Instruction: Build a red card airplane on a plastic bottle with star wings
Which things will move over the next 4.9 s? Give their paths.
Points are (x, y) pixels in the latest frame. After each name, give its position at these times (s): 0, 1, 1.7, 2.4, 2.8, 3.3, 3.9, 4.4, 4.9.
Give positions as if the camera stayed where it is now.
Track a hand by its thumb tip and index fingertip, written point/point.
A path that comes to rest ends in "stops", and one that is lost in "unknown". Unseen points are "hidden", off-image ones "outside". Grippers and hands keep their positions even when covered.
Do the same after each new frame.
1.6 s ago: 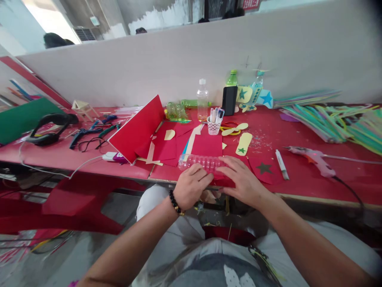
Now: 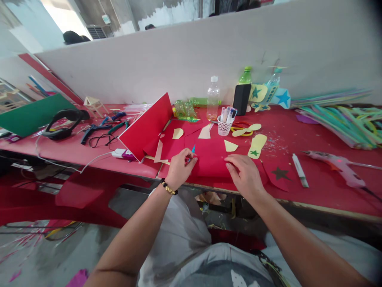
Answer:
clear plastic bottle with purple neck ring: (209, 165) (215, 168) (214, 181) (222, 188) (221, 188) (222, 188) (220, 188) (225, 190) (247, 190)
red card sheet: (211, 159) (216, 164) (214, 177) (213, 178) (213, 177) (214, 178) (211, 177) (220, 177) (244, 176)
red card wing with green star: (279, 174) (279, 174) (279, 174) (278, 174) (260, 176) (263, 164) (266, 152) stops
left hand: (196, 158)/(192, 161) (209, 178)/(210, 160) (199, 183)/(209, 171) (202, 185)/(211, 171) (200, 184)/(210, 170) (203, 184)/(212, 171) (198, 181)/(209, 170) (203, 178)/(218, 168) (228, 170)/(247, 169)
right hand: (229, 164)/(226, 158) (225, 176)/(222, 159) (219, 188)/(225, 174) (282, 164)/(277, 164) (255, 165)/(249, 160) (241, 152)/(243, 147) (222, 163)/(224, 156) (231, 161)/(233, 160) (264, 164)/(265, 159)

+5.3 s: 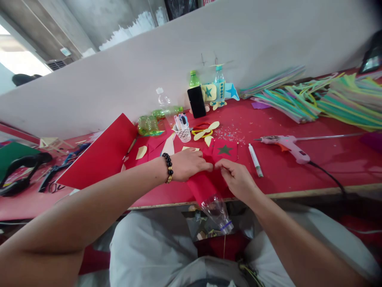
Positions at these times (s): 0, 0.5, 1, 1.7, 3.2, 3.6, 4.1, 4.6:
clear plastic bottle with purple neck ring: (208, 198) (210, 199) (210, 199) (213, 196) (212, 203) stops
red card sheet: (205, 183) (207, 185) (207, 184) (213, 180) (214, 186) (220, 185) (217, 186) (217, 185)
pink hot glue gun: (288, 145) (288, 145) (288, 145) (288, 145) (288, 145) (288, 145) (281, 139) (273, 147)
left hand: (192, 174)/(208, 173) (202, 167)/(212, 173) (199, 167)/(214, 172) (214, 184)/(221, 165) (216, 189)/(229, 168) (217, 187)/(231, 165) (213, 186)/(224, 173) (213, 186)/(223, 177)
right hand: (223, 170)/(214, 169) (225, 178)/(213, 178) (224, 182)/(211, 179) (226, 189)/(220, 187) (222, 205)/(216, 188) (265, 158)/(267, 153) (287, 149)/(291, 141) (271, 168)/(274, 158)

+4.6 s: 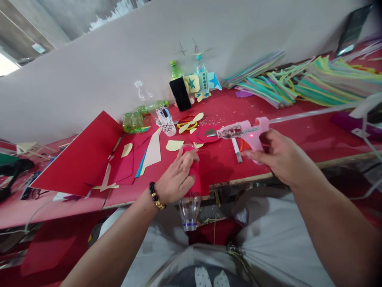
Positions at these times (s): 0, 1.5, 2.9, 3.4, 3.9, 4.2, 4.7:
pink hot glue gun: (246, 132) (228, 151) (231, 164) (225, 155) (230, 164) (232, 169) (242, 167)
right hand: (244, 152)/(248, 142) (223, 160)/(217, 151) (229, 173)/(227, 172) (224, 164)/(222, 159) (228, 173)/(227, 171) (233, 180)/(234, 179) (238, 177)/(240, 177)

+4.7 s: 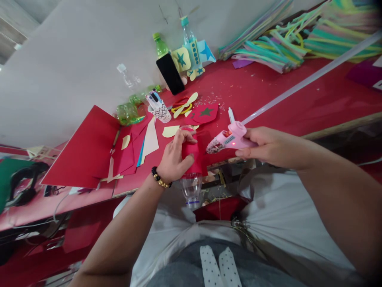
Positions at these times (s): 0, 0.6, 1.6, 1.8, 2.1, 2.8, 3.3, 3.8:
clear plastic bottle with purple neck ring: (192, 171) (189, 161) stops
red card sheet: (193, 155) (191, 148) stops
pink hot glue gun: (231, 139) (229, 134) (217, 137) (219, 142) (221, 146) (220, 147) (222, 149) hidden
left hand: (191, 155)/(196, 143) (190, 148)/(195, 138) stops
right hand: (233, 153)/(236, 153) (232, 148)/(234, 147) (222, 151)/(220, 148) (224, 155)/(222, 153) (229, 160)/(230, 159) (227, 159)/(227, 157) (227, 162)/(223, 159) unknown

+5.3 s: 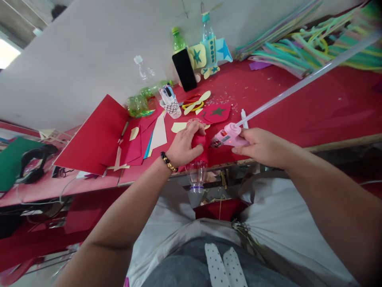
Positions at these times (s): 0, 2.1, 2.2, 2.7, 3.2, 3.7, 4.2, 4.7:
clear plastic bottle with purple neck ring: (198, 159) (203, 159) (203, 158) (201, 159) (200, 159) (200, 159) (204, 159) (210, 163)
red card sheet: (200, 146) (207, 145) (207, 145) (204, 146) (203, 145) (204, 145) (209, 144) (206, 132)
pink hot glue gun: (230, 136) (280, 112) (286, 105) (279, 94) (272, 100) (277, 107) stops
red card wing with green star: (218, 112) (218, 112) (218, 112) (218, 112) (218, 112) (216, 113) (220, 107) (220, 105)
left hand: (199, 146)/(205, 136) (207, 144)/(216, 132) (206, 144)/(216, 132) (202, 142)/(209, 134) (200, 143)/(208, 134) (201, 142)/(208, 134) (207, 143)/(215, 134) (228, 143)/(235, 136)
right hand: (232, 148)/(229, 145) (276, 126)/(289, 128) (279, 121)/(289, 126) (275, 109)/(282, 111) (273, 108)/(279, 111) (219, 127)/(212, 132) (233, 111)/(222, 113) (265, 136)/(251, 133)

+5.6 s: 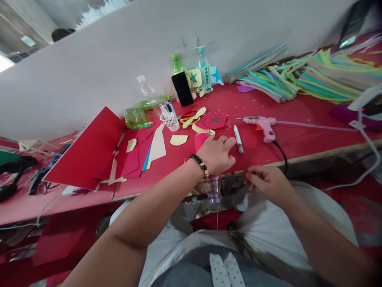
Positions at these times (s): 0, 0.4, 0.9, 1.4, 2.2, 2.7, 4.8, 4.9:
clear plastic bottle with purple neck ring: (211, 177) (204, 176) (193, 175) (194, 175) (199, 173) (198, 158) (178, 156) (178, 157)
red card sheet: (203, 146) (196, 149) (193, 161) (188, 165) (190, 168) (188, 160) (179, 160) (180, 160)
left hand: (230, 155)/(232, 147) (214, 154)/(219, 147) (190, 157)/(194, 149) (172, 174)/(180, 152) (167, 174)/(181, 154) (166, 155)/(172, 146) (176, 162)/(182, 150) (177, 162)/(181, 150)
right hand: (245, 175)/(244, 180) (226, 187)/(228, 196) (195, 196)/(195, 193) (208, 199)/(208, 189) (220, 191)/(217, 178) (228, 157)/(225, 148) unknown

